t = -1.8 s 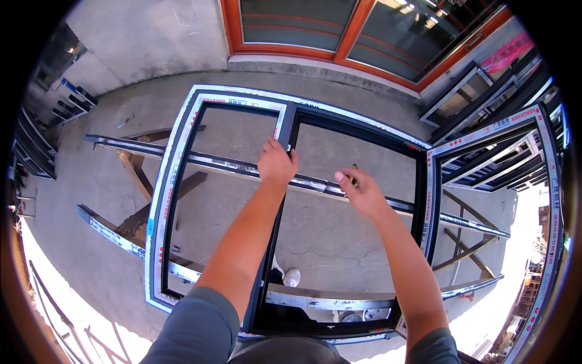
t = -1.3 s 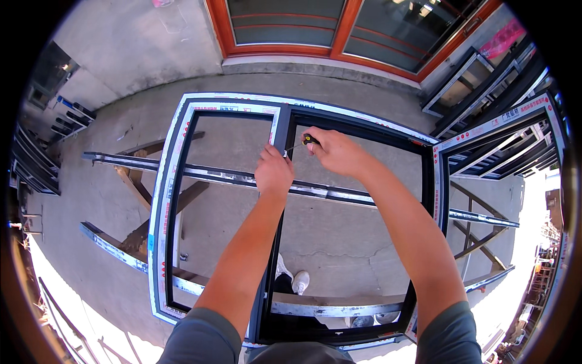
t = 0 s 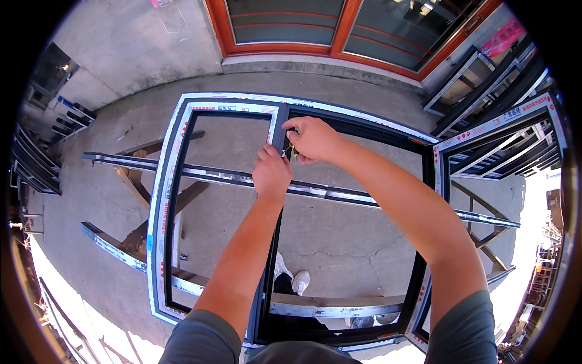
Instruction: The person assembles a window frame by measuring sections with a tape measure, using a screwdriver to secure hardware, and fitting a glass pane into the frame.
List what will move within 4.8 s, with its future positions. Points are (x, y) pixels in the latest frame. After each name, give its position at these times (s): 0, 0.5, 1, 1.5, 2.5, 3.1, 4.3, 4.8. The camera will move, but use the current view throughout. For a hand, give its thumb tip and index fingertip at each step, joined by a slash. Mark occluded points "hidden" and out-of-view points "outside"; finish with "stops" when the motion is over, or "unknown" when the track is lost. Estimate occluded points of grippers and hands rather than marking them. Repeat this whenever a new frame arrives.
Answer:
yellow and black T-handle hex key: (294, 147) (293, 147) (291, 147) (301, 154) (305, 146) (295, 127) (300, 145) (307, 157)
right hand: (291, 138)/(287, 133) (287, 133)/(290, 118) (296, 150)/(294, 136) (304, 157)/(297, 149) (296, 129)/(301, 128) (288, 124)/(300, 123) (295, 136)/(300, 145) (300, 152)/(304, 146)

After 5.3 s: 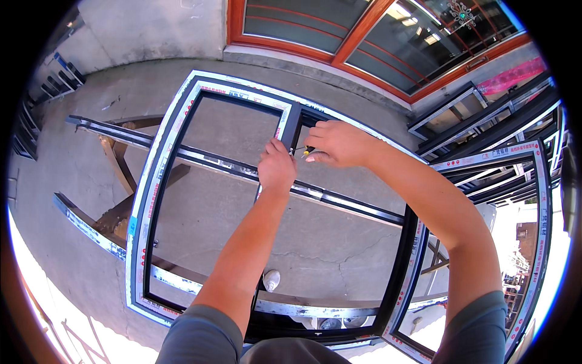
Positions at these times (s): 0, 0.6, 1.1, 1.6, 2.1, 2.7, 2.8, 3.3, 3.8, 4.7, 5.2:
yellow and black T-handle hex key: (308, 150) (308, 143) (332, 163) (345, 273) (342, 338) (208, 300) (200, 298) (186, 295) (189, 295) (189, 299) (185, 303)
hinged window sash with black handle: (480, 259) (480, 259) (480, 259) (480, 259) (480, 259) (474, 265) (476, 269) (418, 259) (349, 231) stops
left hand: (290, 158)/(270, 140) (289, 158)/(270, 141) (304, 161)/(292, 133) (316, 303)/(325, 293) (334, 342)/(333, 339) (212, 300)/(205, 302) (199, 300)/(195, 299) (183, 297)/(182, 294) (187, 297)/(184, 293) (186, 302)/(183, 298) (183, 305)/(180, 302)
right hand: (309, 162)/(312, 147) (304, 149)/(308, 143) (329, 169)/(334, 168) (341, 278)/(346, 268) (349, 350)/(358, 344) outside/(480, 352) outside/(483, 349) outside (256, 325)/(275, 325) (270, 225)/(286, 229) (281, 236)/(293, 219)

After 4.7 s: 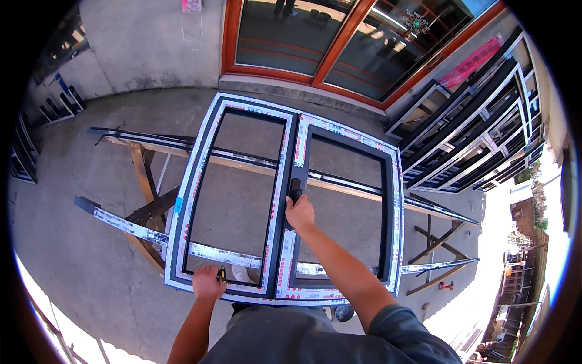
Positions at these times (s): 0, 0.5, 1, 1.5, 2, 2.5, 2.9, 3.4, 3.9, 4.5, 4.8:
hinged window sash with black handle: (344, 209) (341, 210) (340, 214) (341, 212) (341, 211) (335, 214) (338, 214) (339, 214) (338, 217) stops
right hand: (288, 198)/(299, 202) (297, 204)/(303, 193) (291, 201)/(300, 204) (287, 197)/(291, 210) (284, 197)/(285, 208) (286, 196)/(289, 205) (287, 196)/(296, 205) (294, 196)/(307, 196) (288, 189)/(295, 201) (280, 235)/(290, 229) (275, 258)/(297, 229)

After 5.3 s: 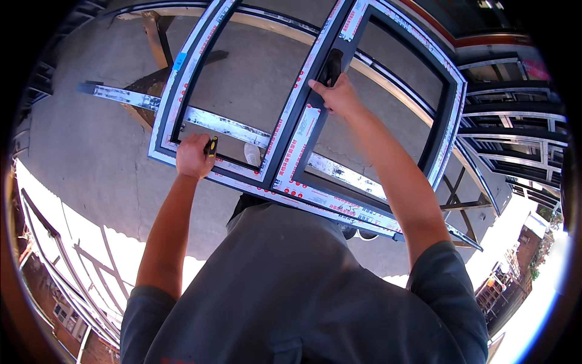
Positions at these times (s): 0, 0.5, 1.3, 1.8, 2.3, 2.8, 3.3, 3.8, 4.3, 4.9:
yellow and black T-handle hex key: (211, 147) (208, 145) (260, 177) (338, 258) hidden hidden hidden hidden hidden hidden
hinged window sash with black handle: (377, 118) (377, 119) (387, 136) stops
left hand: (210, 148)/(207, 144) (209, 148)/(204, 144) (275, 184)/(278, 177) (326, 261)/(338, 248) (353, 208)/(361, 177) (357, 206)/(365, 180) (369, 187)/(373, 163) (379, 128)/(392, 120) (401, 166)/(401, 150) (387, 202)/(387, 181)
right hand: (312, 82)/(327, 86) (351, 87)/(363, 70) (291, 251)/(299, 243) (319, 265)/(317, 258) (342, 243)/(341, 242) (313, 245)/(312, 245) (249, 258)/(246, 257) (242, 250)/(241, 248) (259, 233)/(258, 234) (232, 259)/(230, 259)

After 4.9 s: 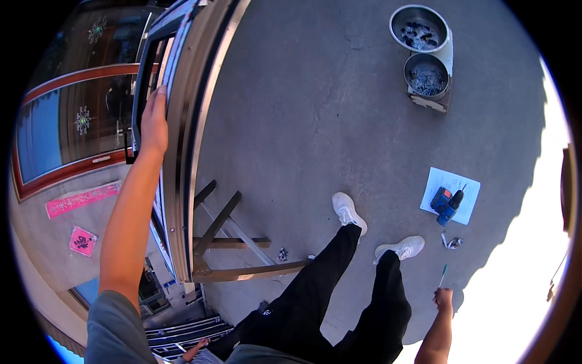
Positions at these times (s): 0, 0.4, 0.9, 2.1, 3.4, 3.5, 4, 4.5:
hinged window sash with black handle: (156, 86) (156, 86) (156, 86) (153, 94) (121, 72) (121, 73) (120, 76) (128, 68)
teal-handled driver: (443, 277) (413, 312) (199, 250) (158, 244) (63, 213) (62, 210) (50, 210) (49, 210)
left hand: (160, 88)/(169, 87) (189, 90)/(174, 81) (193, 261)/(201, 242) (157, 243)/(158, 240) (61, 214)/(64, 211) (61, 213)/(62, 211) (53, 212)/(51, 211) (50, 213)/(52, 212)
right hand: (438, 288)/(436, 291) (416, 328)/(414, 324) (193, 242)/(204, 235) (130, 202)/(143, 187) (46, 162)/(60, 165) (47, 162)/(60, 166) (48, 163)/(59, 170) (52, 154)/(68, 156)

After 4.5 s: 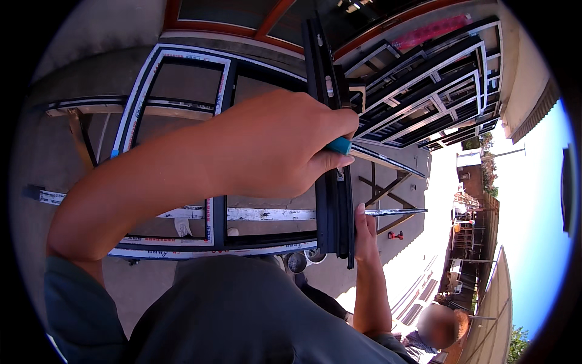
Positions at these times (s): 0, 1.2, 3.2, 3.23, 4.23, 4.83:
hinged window sash with black handle: (335, 155) (339, 138) (328, 136) (329, 136) (292, 145) (285, 151)
teal-handled driver: (340, 147) (235, 35) (304, 1) (303, 1) (168, 127) (212, 233)
left hand: (336, 163)/(327, 146) (248, 27)/(244, 43) outside/(302, 6) outside/(302, 7) (164, 98)/(162, 112) (229, 212)/(203, 216)
right hand: (361, 205)/(339, 218) (357, 223)/(337, 240) (345, 227)/(331, 243) (344, 227)/(330, 243) (242, 219)/(252, 234) (236, 134)/(251, 129)

